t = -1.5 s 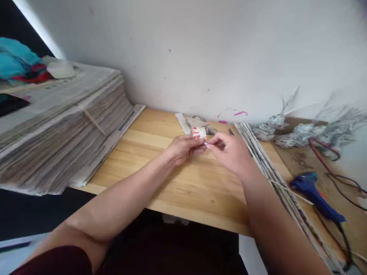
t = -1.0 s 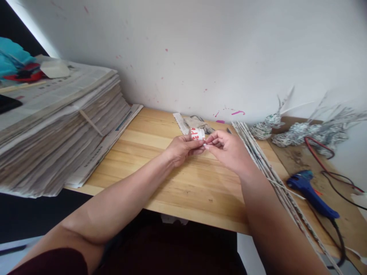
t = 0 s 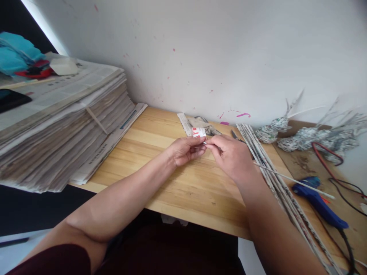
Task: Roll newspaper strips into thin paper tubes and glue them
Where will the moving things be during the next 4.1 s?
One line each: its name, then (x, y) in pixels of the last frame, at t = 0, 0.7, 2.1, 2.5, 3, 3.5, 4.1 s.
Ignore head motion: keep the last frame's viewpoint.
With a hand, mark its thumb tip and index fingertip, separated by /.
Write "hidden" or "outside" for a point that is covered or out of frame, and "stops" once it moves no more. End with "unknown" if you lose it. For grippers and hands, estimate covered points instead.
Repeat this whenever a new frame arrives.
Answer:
right hand: (211, 144)/(206, 145) (207, 149)/(209, 147) (208, 148)/(210, 152) stops

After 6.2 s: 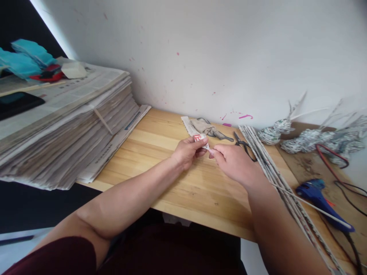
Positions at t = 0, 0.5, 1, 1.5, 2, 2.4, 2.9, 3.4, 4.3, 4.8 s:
right hand: (212, 149)/(213, 159) (212, 149)/(215, 157) (210, 152)/(213, 151) (211, 151)/(214, 153) (211, 149)/(214, 154) (211, 151)/(214, 155) (211, 151)/(213, 154) (215, 148)/(213, 155) (215, 147)/(215, 155) (212, 150)/(214, 158)

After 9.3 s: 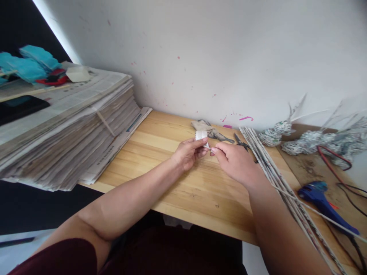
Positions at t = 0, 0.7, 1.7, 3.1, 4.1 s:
left hand: (207, 139)/(206, 141) (206, 138)/(203, 140) (209, 145)/(208, 143) (210, 148)/(210, 144) (209, 149)/(211, 145)
right hand: (215, 149)/(215, 157) (211, 150)/(214, 156) (217, 148)/(215, 157) (216, 149)/(213, 147) (214, 149)/(210, 146)

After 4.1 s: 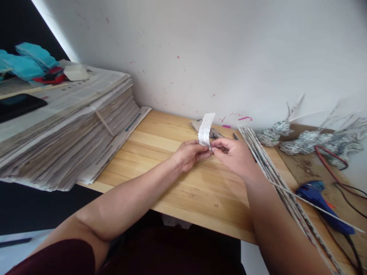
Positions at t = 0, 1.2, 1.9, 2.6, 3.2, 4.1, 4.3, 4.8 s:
newspaper strip partly rolled into a thin tube: (206, 139) (200, 145) (205, 136) (206, 137) stops
left hand: (208, 148)/(210, 144) (208, 145)/(209, 143) (206, 143)/(206, 141) (206, 141)/(206, 140) (209, 142)/(206, 141) (209, 142)/(207, 143) (211, 142)/(208, 143) (212, 141)/(208, 144)

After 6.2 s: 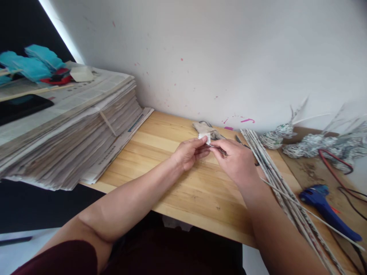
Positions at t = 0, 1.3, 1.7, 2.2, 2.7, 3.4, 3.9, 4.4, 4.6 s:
newspaper strip partly rolled into a thin tube: (207, 140) (205, 140) (204, 138) (203, 135) (205, 134) (199, 134) stops
right hand: (214, 147)/(210, 146) (212, 150)/(210, 147) (213, 149)/(211, 148) (213, 150)/(211, 149) (215, 149)/(214, 155) (213, 150)/(213, 155) (215, 150)/(215, 156) (215, 150)/(216, 159) (212, 151)/(213, 155)

